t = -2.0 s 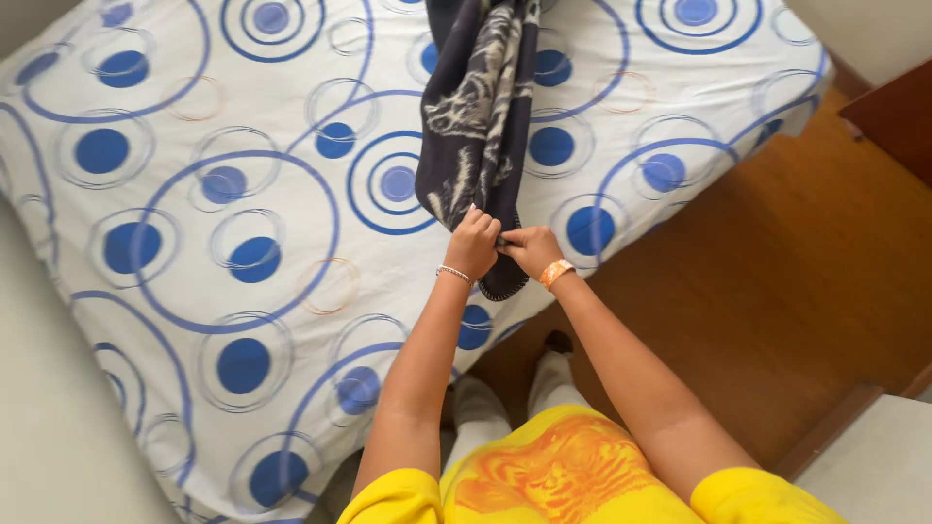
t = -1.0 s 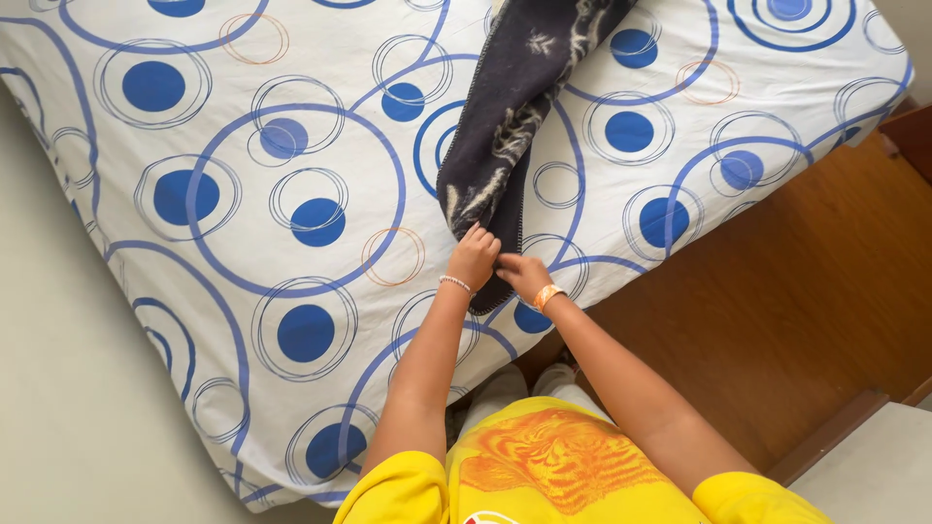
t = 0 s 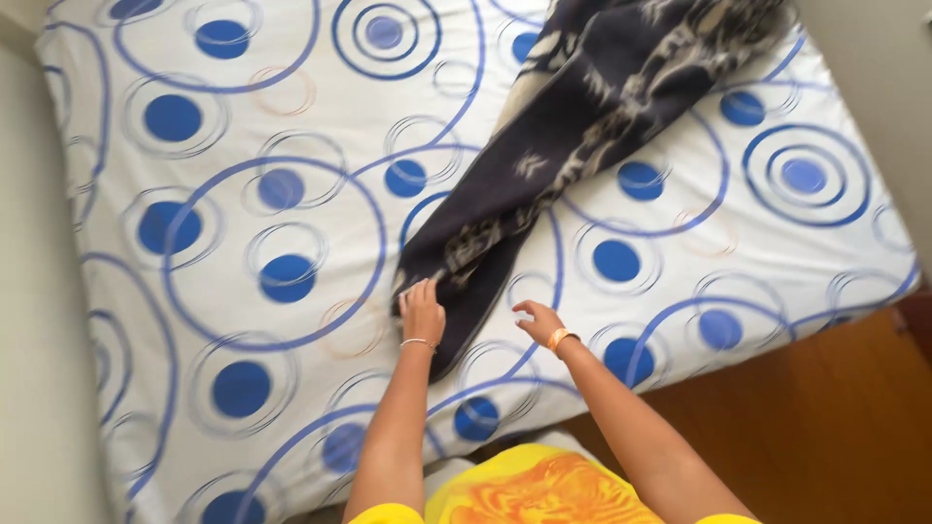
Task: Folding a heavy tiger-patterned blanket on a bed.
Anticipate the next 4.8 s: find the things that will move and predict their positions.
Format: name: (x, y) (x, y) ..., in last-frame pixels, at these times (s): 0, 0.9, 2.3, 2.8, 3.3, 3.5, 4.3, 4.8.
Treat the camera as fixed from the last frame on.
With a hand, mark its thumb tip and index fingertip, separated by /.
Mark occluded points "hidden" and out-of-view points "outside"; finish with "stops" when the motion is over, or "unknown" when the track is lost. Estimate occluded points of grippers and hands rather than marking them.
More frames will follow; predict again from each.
navy and cream tiger-patterned blanket: (597, 116) (629, 57) (658, 125) (657, 133) (631, 142) (622, 146) (682, 96) (676, 105)
left hand: (437, 305)/(433, 280) (495, 223)/(479, 179) (592, 308)/(601, 286) (579, 324)/(591, 303) (502, 319)/(517, 305) (508, 306)/(523, 296) (631, 240)/(608, 225) (664, 303)/(674, 293)
right hand: (517, 320)/(515, 307) (565, 240)/(563, 229) (599, 232)/(620, 203) (605, 242)/(616, 217) (576, 290)/(577, 276) (583, 294)/(586, 280) (626, 304)/(623, 283) (650, 241)/(671, 187)

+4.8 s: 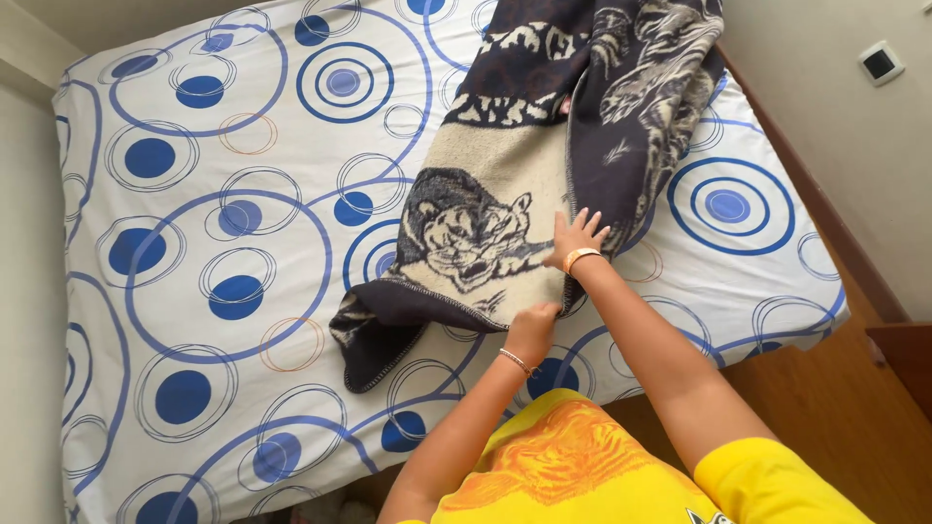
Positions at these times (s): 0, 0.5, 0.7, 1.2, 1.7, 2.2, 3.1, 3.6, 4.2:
navy and cream tiger-patterned blanket: (550, 138) (524, 174) (501, 189) (445, 197) (488, 166) (536, 142) (521, 160) (481, 199) (445, 191)
left hand: (548, 317)/(558, 308) (487, 338)/(502, 331) (425, 343)/(439, 338) (301, 367)/(305, 355) (351, 321)/(374, 304) (494, 279)/(479, 285) (517, 364)/(520, 360) (389, 376)/(403, 368) (253, 364)/(269, 353)
right hand: (544, 260)/(563, 211) (564, 280)/(565, 257) (514, 303)/(508, 289) (392, 334)/(386, 332) (412, 342)/(403, 336) (470, 354)/(456, 348) (547, 246)/(556, 219) (524, 288)/(522, 262) (397, 322)/(397, 302)

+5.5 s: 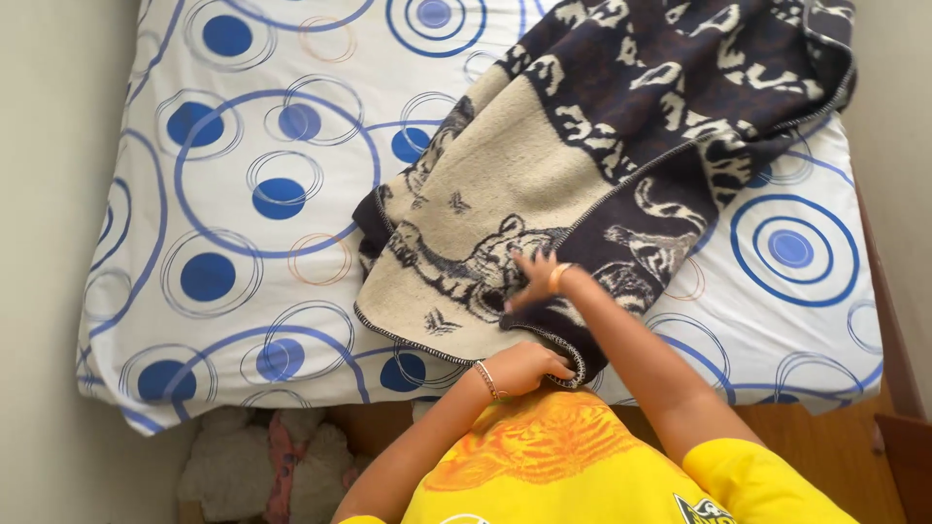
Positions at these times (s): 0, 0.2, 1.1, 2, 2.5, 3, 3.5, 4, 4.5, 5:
navy and cream tiger-patterned blanket: (604, 167) (600, 165) (535, 176) (426, 217) (272, 188) (352, 184) (422, 188) (424, 194) (462, 181) (469, 237)
left hand: (538, 375)/(570, 375) (528, 378)/(556, 380) (416, 296)/(453, 297) (277, 225)/(291, 229) (75, 180)/(84, 190) (179, 209)/(186, 218) (318, 299)/(325, 290) (331, 336)/(349, 324) (332, 381)/(338, 379) (316, 404)/(321, 403)
right hand: (509, 307)/(514, 251) (516, 342)/(506, 297) (565, 294)/(635, 271) (329, 378)/(354, 347) (143, 402)/(171, 385) (210, 344)/(229, 342) (255, 352)/(263, 362) (399, 332)/(417, 325) (442, 302)/(485, 281) (452, 370)/(459, 363)

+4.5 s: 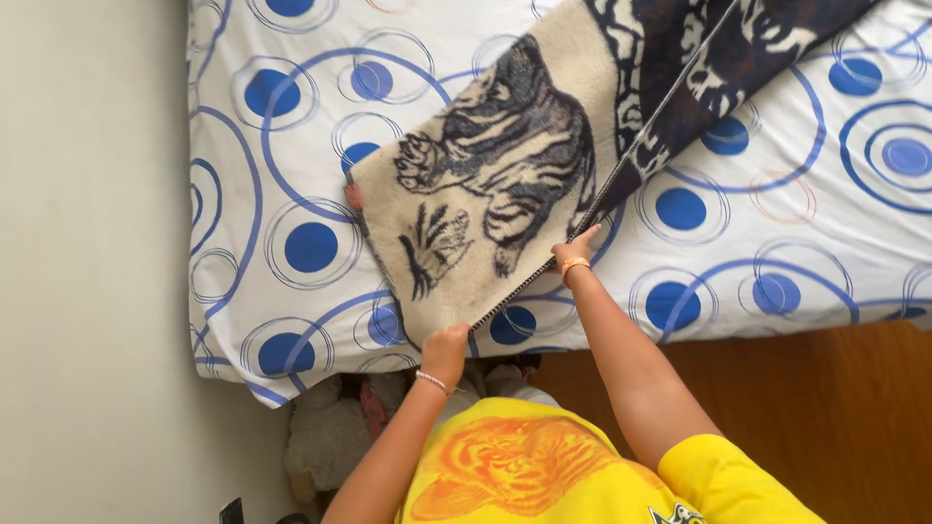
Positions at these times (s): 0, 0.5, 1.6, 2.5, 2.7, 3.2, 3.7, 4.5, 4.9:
navy and cream tiger-patterned blanket: (575, 116) (578, 178) (597, 167) (622, 159) (621, 150) (603, 155) (607, 145) (639, 130) (640, 141)
left hand: (460, 336)/(465, 334) (440, 362)/(445, 361) (580, 329)/(574, 326) (610, 351)/(617, 335) (602, 352)/(612, 335) (593, 359)/(602, 346) (633, 307)/(624, 310) (731, 241)/(755, 212) (736, 243)/(760, 218)
right hand: (552, 250)/(592, 224) (564, 319)/(569, 311) (551, 348)/(552, 341) (647, 294)/(685, 270) (637, 293)/(676, 266) (660, 335)/(662, 322) (642, 321)/(642, 309) (758, 182)/(754, 184) (780, 170)/(781, 163)

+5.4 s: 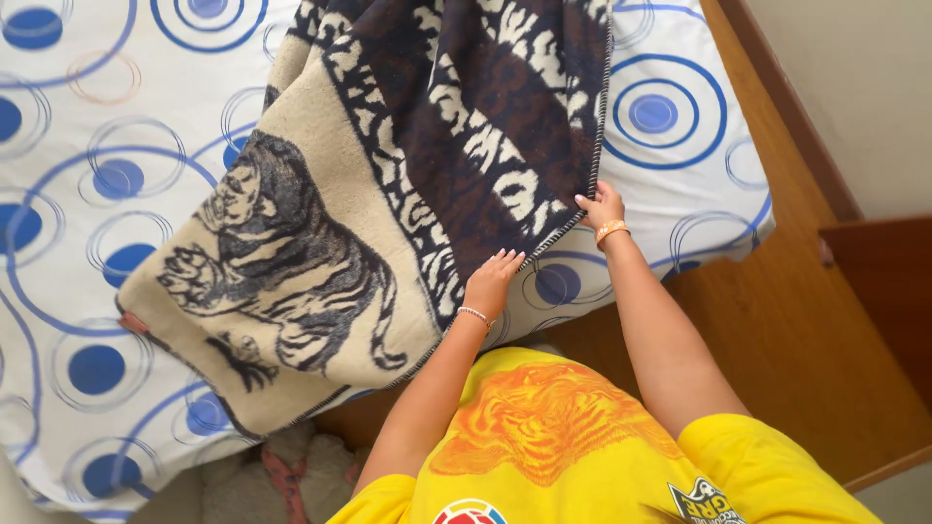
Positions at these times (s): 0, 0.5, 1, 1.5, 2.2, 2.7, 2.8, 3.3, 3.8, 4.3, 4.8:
navy and cream tiger-patterned blanket: (400, 167) (384, 196) (374, 188) (395, 153) (420, 169) (419, 210) (416, 210) (414, 228) (421, 170) (413, 164) (442, 173)
left hand: (501, 278)/(520, 255) (445, 352)/(465, 337) (495, 305)/(492, 282) (530, 243)/(523, 207) (545, 270)/(552, 242) (494, 342)/(510, 318) (474, 364)/(491, 341) (496, 376)/(503, 339) (516, 307)/(520, 301) (509, 319)/(514, 310) (622, 279)/(611, 215)
right hand: (576, 200)/(581, 187) (523, 301)/(527, 289) (512, 289)/(519, 274) (539, 274)/(532, 262) (583, 162)/(583, 154) (574, 264)/(579, 256) (558, 289)/(563, 279) (538, 326)/(540, 315) (545, 244)/(545, 242) (579, 148)/(573, 152) (629, 215)/(623, 216)

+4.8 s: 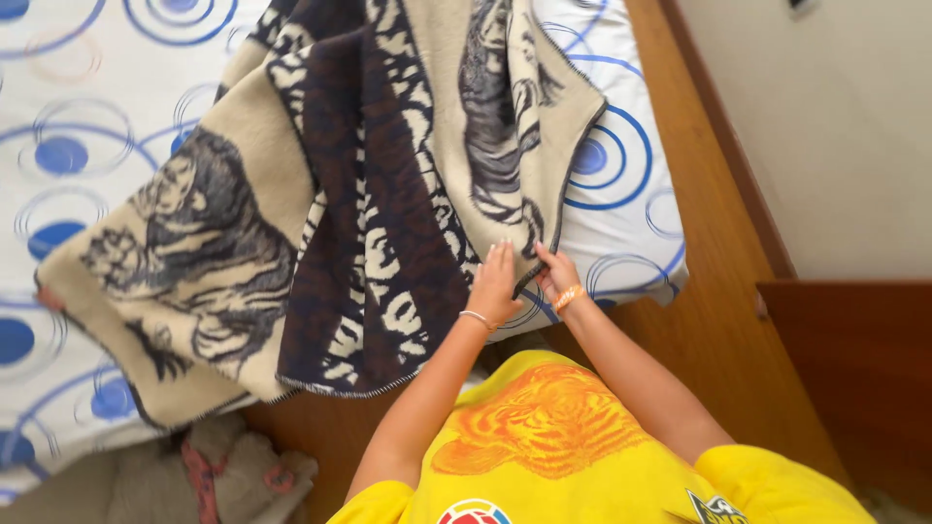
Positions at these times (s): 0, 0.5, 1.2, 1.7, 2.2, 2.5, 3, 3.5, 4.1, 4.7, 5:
navy and cream tiger-patterned blanket: (357, 182) (352, 217) (359, 206) (374, 189) (402, 208) (406, 209) (398, 189) (426, 178) (455, 164) (420, 186) (407, 204)
left hand: (519, 304)/(510, 242) (515, 314)/(512, 277) (462, 313)/(480, 295) (450, 325)/(465, 304) (501, 321)/(523, 305) (489, 344)/(508, 325) (505, 322)/(492, 311) (599, 311)/(595, 298) (611, 294)/(623, 256) (591, 331)/(588, 314) (567, 321)/(565, 283)
right hand: (539, 244)/(535, 244) (539, 296)/(537, 298) (521, 235)/(528, 222) (596, 166)/(597, 163) (704, 240)/(712, 235) (675, 281)/(682, 276) (676, 274)/(670, 271) (642, 261)/(644, 256) (737, 255)/(736, 257) (732, 283)/(740, 273) (665, 265)/(667, 232)

